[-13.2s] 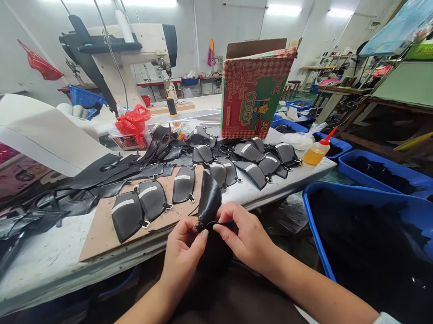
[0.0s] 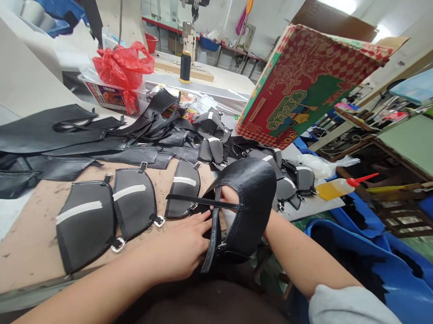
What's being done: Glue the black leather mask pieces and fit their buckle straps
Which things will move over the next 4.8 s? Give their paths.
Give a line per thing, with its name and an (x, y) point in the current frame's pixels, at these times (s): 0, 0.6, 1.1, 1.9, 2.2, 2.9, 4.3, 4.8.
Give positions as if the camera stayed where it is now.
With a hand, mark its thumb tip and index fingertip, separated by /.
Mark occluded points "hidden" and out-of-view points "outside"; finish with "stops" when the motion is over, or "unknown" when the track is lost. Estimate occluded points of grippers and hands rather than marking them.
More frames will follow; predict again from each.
black leather mask assembly with straps: (242, 207) (232, 217) (285, 254) (309, 302) outside (256, 311) hidden (257, 313)
left hand: (207, 257)/(223, 251) (222, 244)/(222, 245) (305, 284)/(256, 265) (308, 296)/(256, 292) (260, 313)/outside outside/(233, 294) unknown

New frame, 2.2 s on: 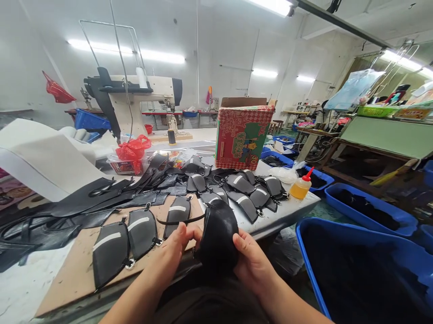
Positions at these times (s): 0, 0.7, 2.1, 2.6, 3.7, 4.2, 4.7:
black leather mask assembly with straps: (218, 236) (203, 245) (173, 302) (200, 241) (239, 238) (230, 239) (234, 281)
left hand: (185, 219)/(200, 251) (195, 275)/(202, 255) (189, 314)/(176, 303) (195, 249)/(194, 239) (229, 254)/(225, 244) (232, 237)/(223, 240) unknown
right hand: (233, 236)/(220, 230) (215, 264)/(213, 250) (223, 271)/(227, 295) (218, 291)/(228, 284) (248, 255)/(240, 240) (225, 258)/(221, 247) (252, 236)/(232, 238)

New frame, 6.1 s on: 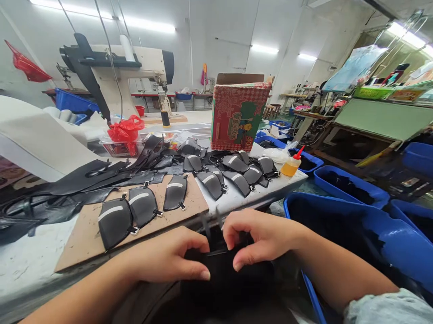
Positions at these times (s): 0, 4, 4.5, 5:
black leather mask assembly with straps: (222, 274) (359, 249) hidden hidden
white-striped leather piece with buckles: (115, 222) (115, 222) (115, 222) (67, 258)
white-striped leather piece with buckles: (143, 205) (143, 205) (143, 205) (130, 219)
left hand: (213, 276)/(208, 265) (199, 226)/(199, 232) (138, 214)/(141, 217) (60, 244)/(63, 238)

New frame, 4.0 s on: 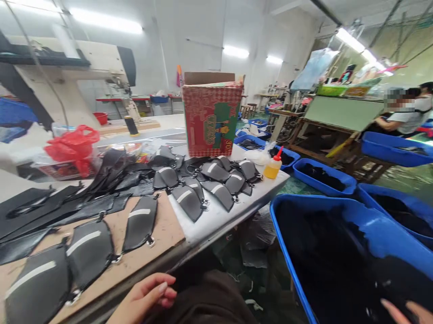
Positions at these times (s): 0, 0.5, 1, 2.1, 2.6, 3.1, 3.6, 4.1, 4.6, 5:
white-striped leather piece with buckles: (39, 288) (39, 288) outside outside outside stops
white-striped leather piece with buckles: (90, 252) (90, 252) (69, 283) outside outside stops
white-striped leather piece with buckles: (141, 223) (141, 223) (141, 223) (152, 251) (162, 241) (175, 227) (186, 214) (186, 214) (187, 212) (189, 212)
long black leather panel with strap: (24, 205) (24, 205) (24, 205) (24, 205) (30, 208) (41, 213) (95, 275) (97, 278) (97, 280) (92, 280)
left hand: (169, 280)/(173, 281) (67, 289)/(79, 283) outside outside unknown

